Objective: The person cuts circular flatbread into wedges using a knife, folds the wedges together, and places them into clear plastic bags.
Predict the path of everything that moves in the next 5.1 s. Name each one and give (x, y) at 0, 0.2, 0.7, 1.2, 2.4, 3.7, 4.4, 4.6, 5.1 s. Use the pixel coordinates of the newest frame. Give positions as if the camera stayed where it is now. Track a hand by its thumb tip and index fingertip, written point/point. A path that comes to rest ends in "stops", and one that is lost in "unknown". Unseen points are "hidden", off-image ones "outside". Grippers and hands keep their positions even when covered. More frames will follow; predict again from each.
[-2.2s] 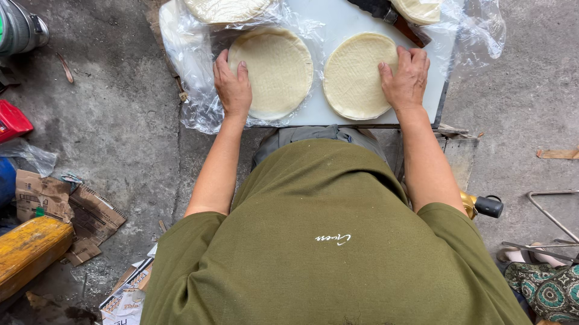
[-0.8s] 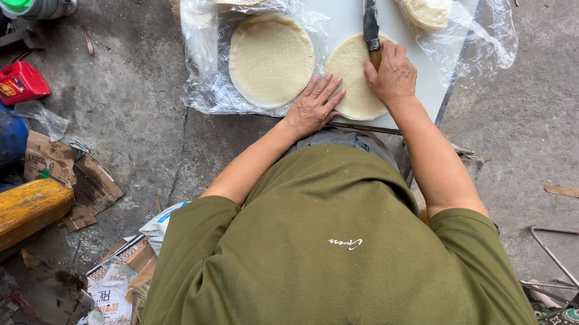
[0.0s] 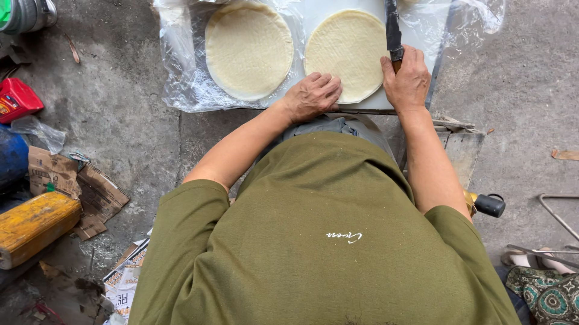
knife with wooden handle: (394, 41) (405, 48) (366, 59) (363, 60) (365, 62) (373, 66) (384, 84) (388, 92) (402, 116)
left hand: (338, 106)/(338, 86) (346, 100)/(339, 84) (346, 75)/(342, 43) (346, 77)/(343, 40) (346, 76)/(361, 36) (361, 73)/(365, 36) (353, 78)/(363, 35) stops
right hand: (383, 59)/(399, 50) (395, 71)/(411, 53) (381, 99)/(381, 64) (378, 102)/(376, 65) (385, 102)/(382, 63) (385, 98)/(384, 60) (406, 122)/(400, 85) (410, 130)/(406, 93) (422, 150)/(417, 119)

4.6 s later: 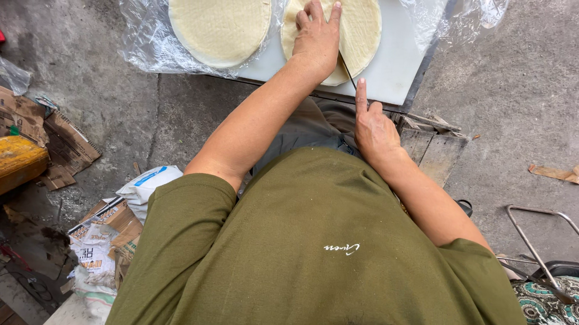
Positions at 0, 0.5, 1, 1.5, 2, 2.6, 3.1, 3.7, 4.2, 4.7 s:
knife with wooden handle: (349, 75) (364, 104) (402, 105) (367, 45) (365, 45) (333, 59) (335, 57) (329, 8) outside outside
stack of flatbread: (331, 36) (331, 36) (331, 36) (329, 36) (304, 45) (301, 44) (303, 44) (298, 42) (284, 40) (281, 40)
left hand: (319, 51)/(335, 1) (316, 54)/(333, 3) (297, 61)/(280, 37) (296, 45)/(274, 39) (285, 39)/(275, 39) (282, 34)/(274, 40) (283, 35)/(273, 38) (280, 36)/(268, 30) (268, 31)/(268, 19) (274, 45)/(279, 21)
right hand: (367, 120)/(367, 80) (377, 144)/(377, 110) (395, 145)/(412, 114) (368, 89)/(353, 57) (369, 90)/(354, 57) (330, 91)/(326, 63) (326, 93)/(327, 64) (318, 54)/(320, 25) outside (363, 41)/(390, 22)

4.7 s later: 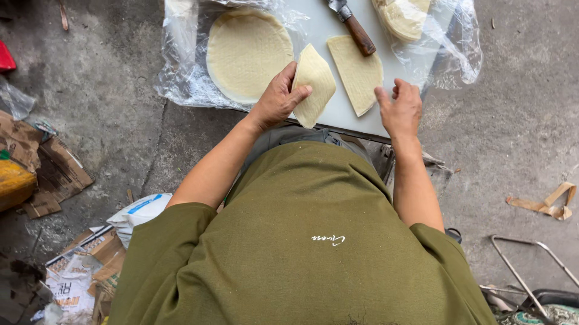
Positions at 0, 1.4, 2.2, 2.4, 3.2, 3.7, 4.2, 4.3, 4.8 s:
stack of flatbread: (313, 85) (322, 104) (335, 105) (335, 105) (335, 105) (335, 105) (351, 126) (351, 126) (349, 121)
half-round flatbread stack: (358, 73) (358, 73) (362, 86) (380, 96) (383, 142) (348, 134) (349, 123) (350, 123) (348, 119)
left hand: (310, 88)/(314, 71) (308, 104)/(299, 116) (308, 106)/(296, 105) (328, 112)/(320, 116) (367, 150)/(388, 114) (338, 120)/(337, 104) (338, 98)/(336, 74) (338, 96)/(336, 72) (336, 93)/(334, 68)
right hand: (374, 89)/(396, 76) (367, 86)/(391, 75) (370, 85)/(380, 80) (391, 97)/(393, 92) (410, 158)/(402, 132) (368, 146)/(377, 142) (371, 139)/(370, 142) (371, 137)/(372, 140) (370, 133)/(370, 138)

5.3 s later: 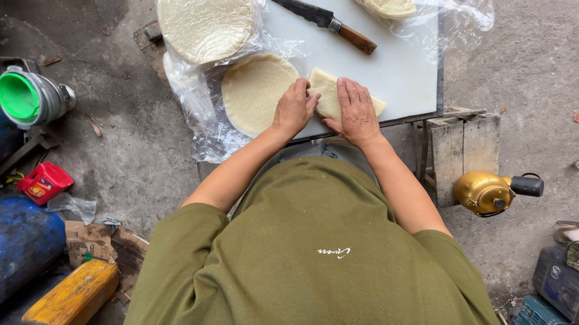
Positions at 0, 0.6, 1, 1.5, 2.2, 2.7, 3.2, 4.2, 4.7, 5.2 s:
knife with wooden handle: (328, 21) (328, 21) (328, 21) (328, 21) (328, 21) (328, 21) (306, 17) (380, 86) (386, 83) (385, 83)
stack of flatbread: (344, 97) (334, 101) (336, 101) (353, 92) (347, 93) (348, 94) (350, 84) stops
left hand: (319, 95)/(307, 87) (318, 96)/(300, 70) (313, 88)/(317, 56) (329, 89)/(330, 73) (321, 95)/(314, 81) (318, 114)/(333, 82) (328, 120)/(331, 87) (363, 99)/(361, 83) (365, 97)/(364, 79) (366, 99)/(366, 79)
right hand: (325, 121)/(339, 77) (350, 112)/(365, 100) (347, 109)/(359, 100) (370, 80)/(381, 62) (368, 78)/(382, 58) (358, 120)/(338, 76) (330, 61)/(329, 25) (397, 117)/(391, 95) (402, 112)/(394, 91) (402, 114)/(393, 92)

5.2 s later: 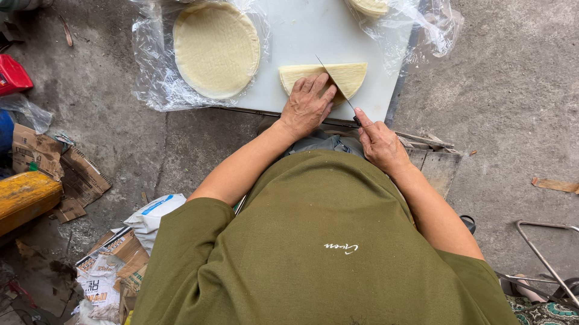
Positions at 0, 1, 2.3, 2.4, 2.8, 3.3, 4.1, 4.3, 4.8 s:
knife with wooden handle: (346, 99) (351, 106) (348, 105) (348, 105) (346, 94) (344, 87) (340, 86) (340, 88) (341, 91)
left hand: (330, 106)/(334, 85) (333, 109)/(334, 93) (336, 109)/(338, 88) (337, 108)/(338, 88) (333, 99)/(337, 73) (331, 93)/(342, 66) (330, 102)/(344, 71) (328, 104)/(344, 72) (324, 99)/(341, 69)
right hand: (359, 132)/(356, 108) (368, 140)/(361, 115) (362, 138)/(357, 114) (364, 140)/(359, 116) (357, 123)/(351, 101) (358, 118)/(354, 94) (353, 117)/(352, 94) stops

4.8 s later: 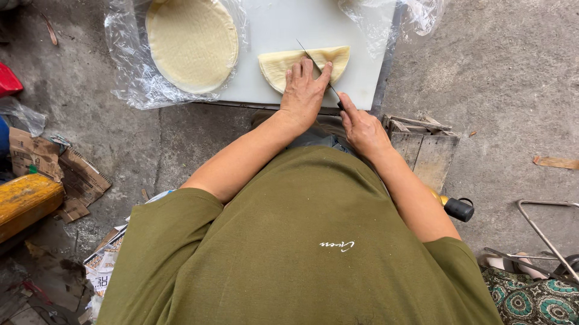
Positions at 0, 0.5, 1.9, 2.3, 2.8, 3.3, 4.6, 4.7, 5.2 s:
knife with wooden handle: (329, 86) (352, 125) (321, 81) (351, 124) (354, 69) (307, 34) (289, 76) (281, 83) (266, 103)
stack of flatbread: (305, 70) (305, 70) (305, 70) (305, 70) (299, 75) (295, 76) (259, 79) (259, 80) (261, 84)
left hand: (312, 94)/(328, 63) (306, 96)/(326, 65) (305, 92)/(321, 63) (301, 93)/(323, 64) (277, 75)/(264, 47) (273, 73)/(265, 49) (243, 82)/(232, 80) (244, 85)/(231, 81) (244, 92)/(239, 65)
right hand: (343, 116)/(342, 92) (363, 155)/(362, 130) (332, 111)/(331, 87) (363, 154)/(363, 131) (367, 115)/(378, 101) (314, 68)/(324, 58) (289, 114)/(296, 107) (282, 118)/(291, 111) (271, 137)/(274, 112)

